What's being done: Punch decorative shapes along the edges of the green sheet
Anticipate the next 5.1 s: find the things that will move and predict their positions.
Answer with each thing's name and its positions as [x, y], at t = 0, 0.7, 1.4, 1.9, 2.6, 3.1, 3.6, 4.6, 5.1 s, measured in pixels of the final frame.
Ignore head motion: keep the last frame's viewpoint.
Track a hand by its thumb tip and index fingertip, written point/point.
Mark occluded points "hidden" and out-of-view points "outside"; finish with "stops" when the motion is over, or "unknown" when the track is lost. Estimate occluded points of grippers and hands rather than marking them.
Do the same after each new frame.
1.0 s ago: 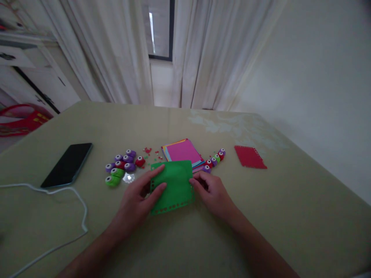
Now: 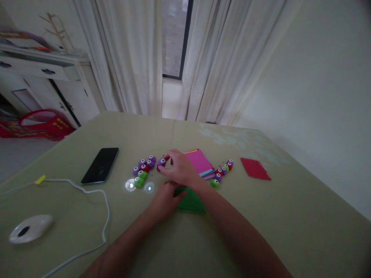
purple craft punch: [162, 162] [220, 191] [220, 192] [218, 194] [213, 195] [211, 196] [211, 197] [215, 192] [214, 195]
left hand: [184, 192]/[189, 187] [193, 193]/[190, 189] stops
right hand: [160, 168]/[164, 162] [218, 196]/[218, 189] [219, 198]/[219, 190] [217, 199]/[218, 191] [216, 200]/[211, 191] [214, 199]/[212, 194] [214, 202]/[210, 193] [218, 198]/[216, 189] [216, 200]/[213, 192]

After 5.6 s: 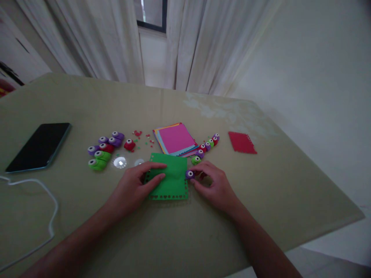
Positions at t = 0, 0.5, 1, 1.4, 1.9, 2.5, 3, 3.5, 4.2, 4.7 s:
purple craft punch: [190, 175] [187, 177] [186, 176] [186, 177] [187, 177] [186, 178] stops
right hand: [193, 179]/[189, 172] [190, 181]/[186, 173] [190, 181]/[186, 173] [190, 182]/[186, 174] [190, 181]/[186, 173] [189, 173]/[190, 172] [187, 174]/[191, 172] [187, 174]/[198, 172] [187, 176]/[196, 175] [187, 176]/[192, 175]

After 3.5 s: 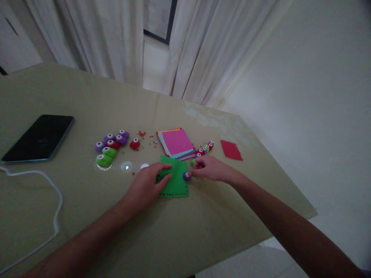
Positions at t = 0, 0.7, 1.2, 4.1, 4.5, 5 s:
green paper sheet: [173, 177] [173, 177] [173, 177] hidden [166, 171] [167, 173]
purple craft punch: [187, 176] [186, 177] [186, 177] [192, 162] stops
green craft punch: [104, 161] [104, 161] [104, 161] [157, 154] [188, 167] [188, 167]
right hand: [187, 175]/[197, 173] [188, 176]/[196, 175] [188, 176]/[191, 176] [154, 165]/[151, 152] [190, 174]/[187, 165] [189, 173]/[187, 163]

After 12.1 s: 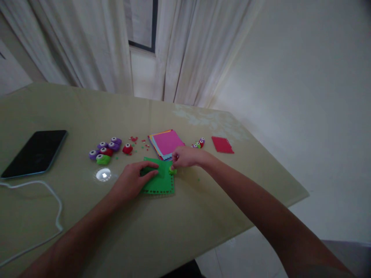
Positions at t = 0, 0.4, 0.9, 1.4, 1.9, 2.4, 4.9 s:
green paper sheet: [158, 176] [158, 176] [158, 176] [159, 176] [157, 175] [156, 168] hidden
green craft punch: [173, 171] [173, 171] [172, 172] [173, 172] [173, 168] [177, 163] [184, 156]
left hand: [158, 170]/[159, 168] [158, 170]/[158, 168] [158, 170]/[158, 168] [157, 169]/[158, 168] [155, 168]/[155, 167] [155, 162]/[142, 145] unknown
right hand: [172, 169]/[175, 167] [172, 170]/[175, 167] [172, 170]/[173, 167] [172, 170]/[176, 167] [172, 169]/[172, 165] [176, 164]/[177, 161] [106, 155]/[104, 153]

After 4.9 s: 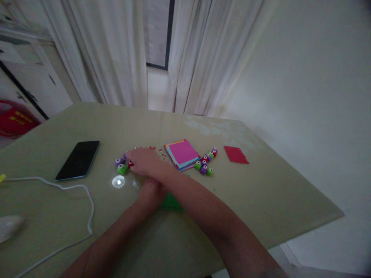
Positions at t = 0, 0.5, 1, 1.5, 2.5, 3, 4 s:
red craft punch: [131, 164] [207, 184] [204, 186] [202, 187] [198, 188] stops
right hand: [131, 163]/[129, 162] [204, 186]/[203, 180] [204, 189]/[203, 183] [202, 191]/[200, 185] [201, 193]/[198, 186] [202, 193]/[198, 186] [204, 187]/[202, 182]

